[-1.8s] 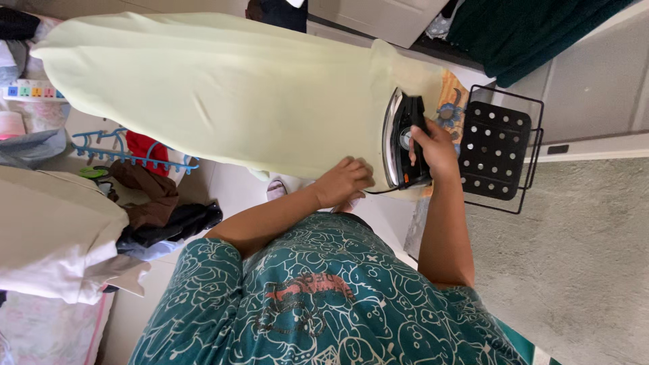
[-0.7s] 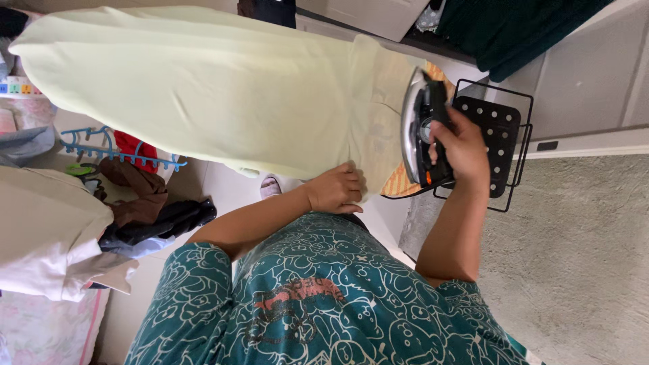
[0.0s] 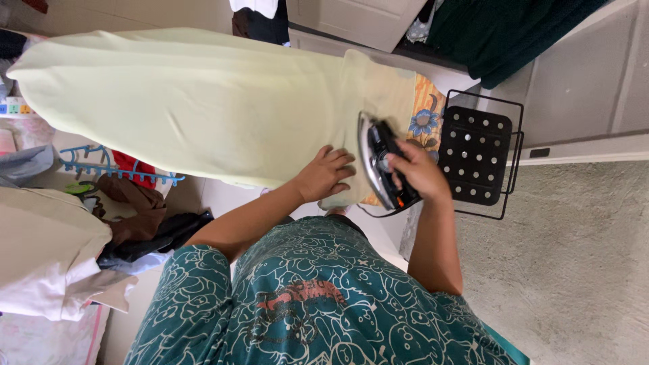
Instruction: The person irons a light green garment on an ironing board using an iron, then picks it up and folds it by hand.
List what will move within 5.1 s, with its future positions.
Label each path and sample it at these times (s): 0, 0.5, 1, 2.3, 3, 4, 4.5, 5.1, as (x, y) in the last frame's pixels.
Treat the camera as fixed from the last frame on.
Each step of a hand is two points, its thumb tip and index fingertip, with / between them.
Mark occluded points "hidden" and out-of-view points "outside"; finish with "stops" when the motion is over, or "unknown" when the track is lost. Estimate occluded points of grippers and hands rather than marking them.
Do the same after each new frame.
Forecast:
black and silver iron: (384, 164) (361, 113) (391, 126) (390, 142) (408, 137) (425, 163) (428, 165) (408, 161)
light green garment: (218, 109) (221, 105) (219, 101) (216, 108) (219, 107) (216, 96) (211, 100) (210, 105)
left hand: (346, 189)/(352, 175) (344, 184)/(348, 176) (346, 167)/(346, 161) (341, 199)/(348, 187) (359, 177)/(373, 158) (337, 46)/(339, 44) (362, 92)/(362, 90) (348, 137)/(350, 116)
right hand: (388, 157)/(383, 145) (362, 100)/(361, 101) (397, 112)/(396, 115) (394, 134)/(391, 127) (411, 124)/(410, 124) (430, 160)/(431, 141) (431, 162)/(434, 144) (409, 156)/(409, 139)

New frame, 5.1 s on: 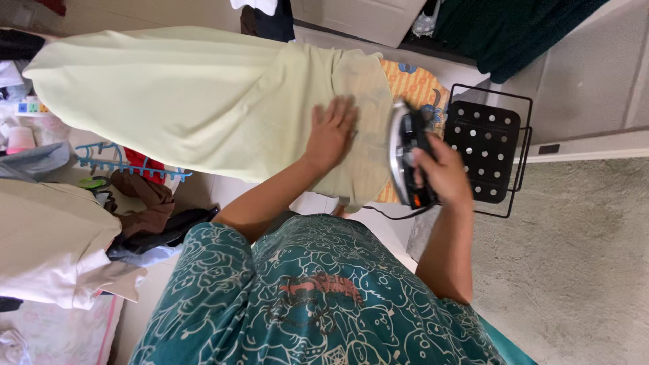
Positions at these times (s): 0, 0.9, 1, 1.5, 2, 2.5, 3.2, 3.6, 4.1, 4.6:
black and silver iron: (413, 157) (381, 135) (382, 134) (377, 128) (370, 150) (385, 127) (438, 148) (471, 156) (357, 171) (331, 120)
light green garment: (213, 103) (208, 102) (209, 101) (208, 101) (209, 102) (209, 104) (209, 106) (220, 106) (237, 115) (235, 105)
left hand: (352, 134)/(353, 113) (342, 121)/(343, 115) (343, 119)/(342, 113) (339, 115)/(341, 114) (307, 103)/(306, 107) (336, 154)/(339, 141) (387, 165)/(390, 149) (419, 159)/(418, 152) (246, 95)/(240, 76) (207, 63)/(203, 63)
right hand: (414, 153)/(414, 135) (383, 123)/(381, 123) (384, 123)/(382, 123) (378, 115)/(377, 119) (369, 142)/(367, 141) (389, 112)/(387, 116) (447, 136)/(444, 133) (479, 149)/(481, 132) (357, 167)/(354, 149) (332, 108)/(331, 106)

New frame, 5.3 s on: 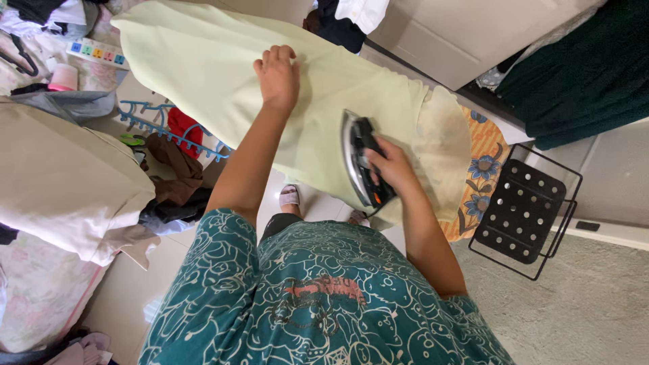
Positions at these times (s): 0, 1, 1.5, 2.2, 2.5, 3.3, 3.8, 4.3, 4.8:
black and silver iron: (365, 160) (492, 187) (480, 181) (488, 183) (493, 187) (490, 182) (505, 186) (474, 165) (391, 176)
light green garment: (299, 106) (275, 96) (272, 97) (271, 93) (267, 88) (279, 95) (290, 106) (303, 117) (305, 116)
left hand: (296, 65)/(293, 57) (323, 111)/(321, 112) (392, 174)/(389, 173) (414, 86)/(412, 86) (446, 79)/(446, 75) (384, 111)/(380, 98) (416, 208)/(412, 200) (416, 220)/(419, 214) (326, 142)/(326, 142)
right hand: (367, 154)/(365, 143) (504, 184)/(503, 171) (490, 175)/(486, 163) (497, 178)/(494, 165) (504, 184)/(500, 171) (502, 180)/(502, 163) (519, 181)/(517, 167) (484, 165)/(482, 145) (392, 172)/(387, 153)

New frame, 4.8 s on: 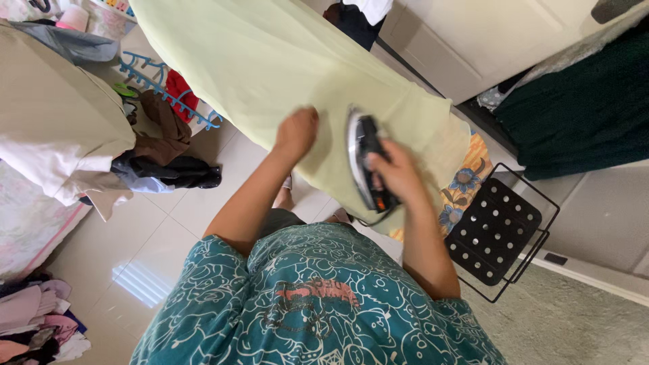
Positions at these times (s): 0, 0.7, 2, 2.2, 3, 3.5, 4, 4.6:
black and silver iron: (369, 161) (393, 147) (309, 115) (341, 129) (297, 132) (244, 130) (215, 89) (158, 35)
light green garment: (299, 91) (308, 108) (308, 108) (308, 108) (308, 108) (308, 108) (308, 108) (324, 112)
left hand: (312, 118)/(313, 119) (296, 107)/(297, 96) (253, 95)/(258, 84) (266, 96)/(272, 88) (228, 104)/(222, 88) (175, 84)/(155, 63) (160, 59)/(141, 37) (149, 29)/(139, 19)
right hand: (370, 157)/(370, 138) (401, 136)/(400, 136) (311, 101)/(311, 103) (347, 117)/(347, 114) (299, 119)/(300, 121) (243, 120)/(244, 117) (211, 75)/(212, 76) (147, 20)/(152, 25)

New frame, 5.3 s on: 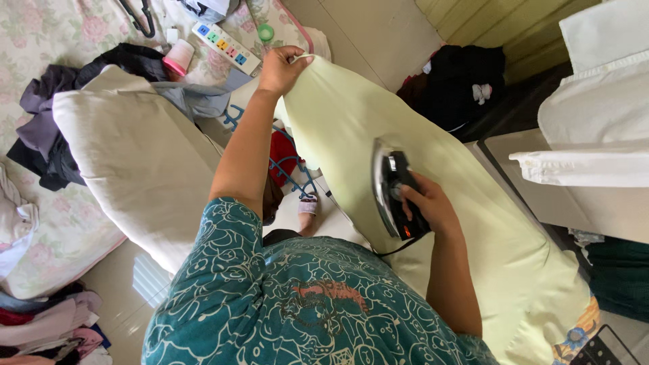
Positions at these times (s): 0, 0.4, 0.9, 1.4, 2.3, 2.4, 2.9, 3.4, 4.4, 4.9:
black and silver iron: (398, 193) (330, 146) (349, 150) (443, 221) (410, 197) (434, 206) (550, 259) (494, 246) (506, 228) (478, 237)
light green garment: (426, 188) (425, 194) (421, 186) (398, 169) (440, 165) stops
left hand: (310, 60)/(303, 57) (306, 67)/(300, 69) (289, 71)/(279, 65) (352, 115)/(354, 101) (354, 160)/(361, 148) (376, 168)/(383, 157) (426, 192)/(437, 184) (422, 192)/(432, 184) (421, 192)/(434, 186) (417, 184)/(425, 177)
right hand: (402, 189)/(396, 177) (330, 138)/(330, 137) (350, 141)/(354, 145) (455, 215)/(450, 208) (403, 188)/(400, 182) (432, 196)/(428, 187) (564, 251)/(557, 248) (495, 237)/(491, 231) (517, 218)/(512, 218) (477, 229)/(474, 226)

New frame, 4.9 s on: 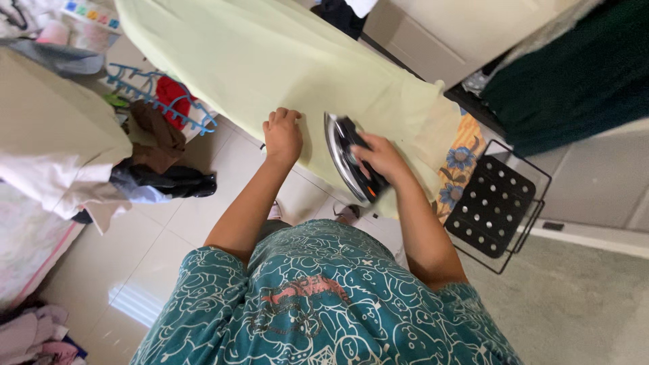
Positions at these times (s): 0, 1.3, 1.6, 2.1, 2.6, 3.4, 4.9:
black and silver iron: (353, 158) (391, 192) (402, 190) (417, 123) (440, 165) (486, 197) (486, 197)
light green garment: (294, 86) (288, 60) (280, 61) (278, 59) (284, 63) (299, 70) (249, 71)
left hand: (294, 128)/(299, 118) (413, 115)/(422, 88) (394, 94)/(392, 68) (384, 91)/(396, 70) (386, 135)/(392, 129) (422, 156)/(421, 152) outside
right hand: (353, 151)/(352, 150) (392, 190)/(393, 172) (404, 185)/(404, 173) (424, 110)/(422, 116) (450, 153)/(449, 153) (458, 172)/(459, 166) (383, 90)/(373, 77)

